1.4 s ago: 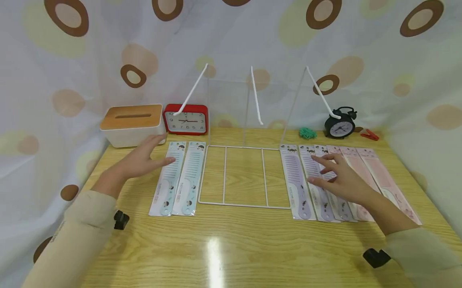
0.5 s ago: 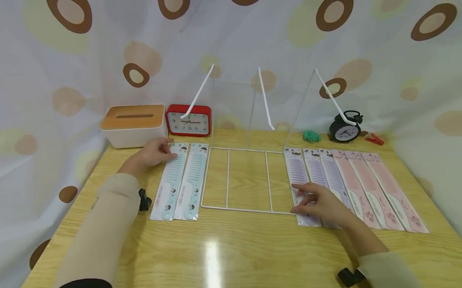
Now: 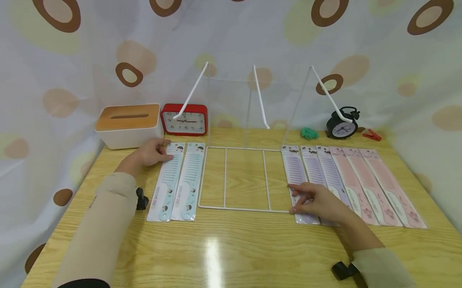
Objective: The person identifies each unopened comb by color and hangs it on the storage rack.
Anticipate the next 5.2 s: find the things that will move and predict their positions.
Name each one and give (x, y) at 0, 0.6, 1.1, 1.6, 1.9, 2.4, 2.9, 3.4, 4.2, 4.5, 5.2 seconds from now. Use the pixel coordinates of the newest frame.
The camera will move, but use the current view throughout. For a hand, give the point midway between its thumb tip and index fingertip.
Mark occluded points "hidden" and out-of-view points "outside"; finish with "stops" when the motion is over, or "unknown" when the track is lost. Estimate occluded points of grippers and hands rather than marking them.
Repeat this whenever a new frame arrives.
light blue packaged comb: (167, 181) (164, 195) (152, 193) (181, 179) (186, 170) (190, 162) (201, 122) (209, 110) (205, 108) stops
left hand: (180, 148) (177, 156) (169, 140) (178, 122) (178, 116) (186, 116) (197, 96) (204, 85) (198, 118) (196, 144) (198, 152)

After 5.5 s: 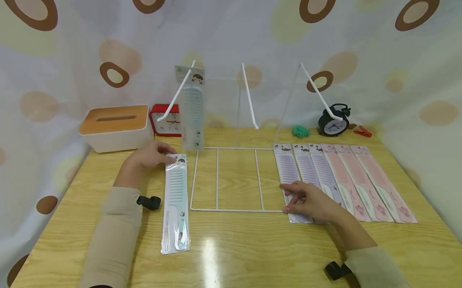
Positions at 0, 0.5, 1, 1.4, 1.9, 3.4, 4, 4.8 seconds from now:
light blue packaged comb: (176, 202) (175, 201) (174, 166) (174, 159) (175, 157) (186, 127) stops
left hand: (185, 157) (179, 156) (167, 127) (167, 121) (172, 113) (185, 122) (199, 187) (201, 195)
right hand: (286, 195) (284, 195) (285, 195) (285, 195) (285, 195) (284, 191) (288, 152) (287, 148)

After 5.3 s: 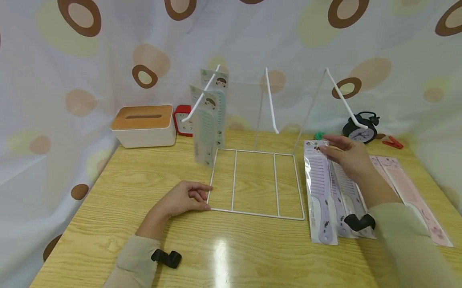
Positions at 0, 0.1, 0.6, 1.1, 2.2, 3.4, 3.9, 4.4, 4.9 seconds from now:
purple packaged comb: (320, 190) (321, 191) (315, 196) (280, 188) (261, 122) (256, 112) stops
right hand: (322, 141) (326, 141) (337, 151) (306, 144) (282, 86) (301, 110) (318, 144) (321, 155) (320, 158)

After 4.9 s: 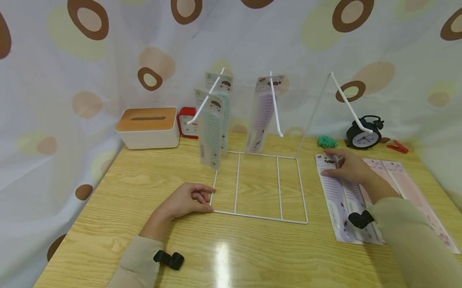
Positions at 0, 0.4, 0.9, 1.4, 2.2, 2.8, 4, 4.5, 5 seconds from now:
purple packaged comb: (336, 197) (337, 200) (328, 200) (317, 217) (276, 182) (266, 149) (261, 130) stops
right hand: (323, 161) (327, 153) (336, 147) (331, 165) (289, 138) (287, 116) (303, 126) (330, 154) (339, 159)

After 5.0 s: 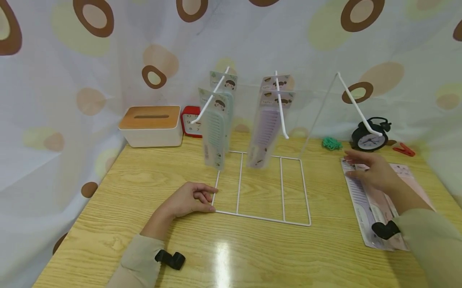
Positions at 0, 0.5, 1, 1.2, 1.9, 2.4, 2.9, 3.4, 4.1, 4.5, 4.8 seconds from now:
purple packaged comb: (361, 200) (358, 204) (361, 212) (357, 213) (285, 183) (269, 176) (266, 149) (268, 159) (268, 154) stops
right hand: (344, 161) (337, 165) (353, 152) (364, 151) (314, 148) (296, 130) (297, 123) (299, 126) (329, 151) (348, 156) (356, 158)

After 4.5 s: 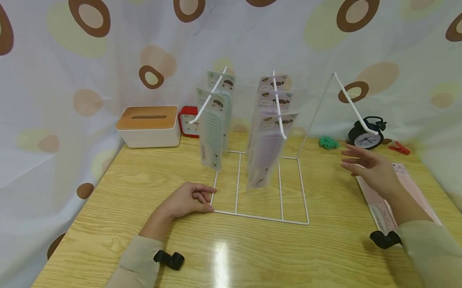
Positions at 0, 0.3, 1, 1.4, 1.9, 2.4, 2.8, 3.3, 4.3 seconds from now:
pink packaged comb: (376, 203) (376, 203) (371, 203) (365, 207) (364, 199) (358, 175) (348, 168) (354, 180) (324, 129)
right hand: (345, 155) (352, 157) (346, 164) (352, 156) (383, 144) (392, 128) (384, 129) (386, 125) (355, 98)

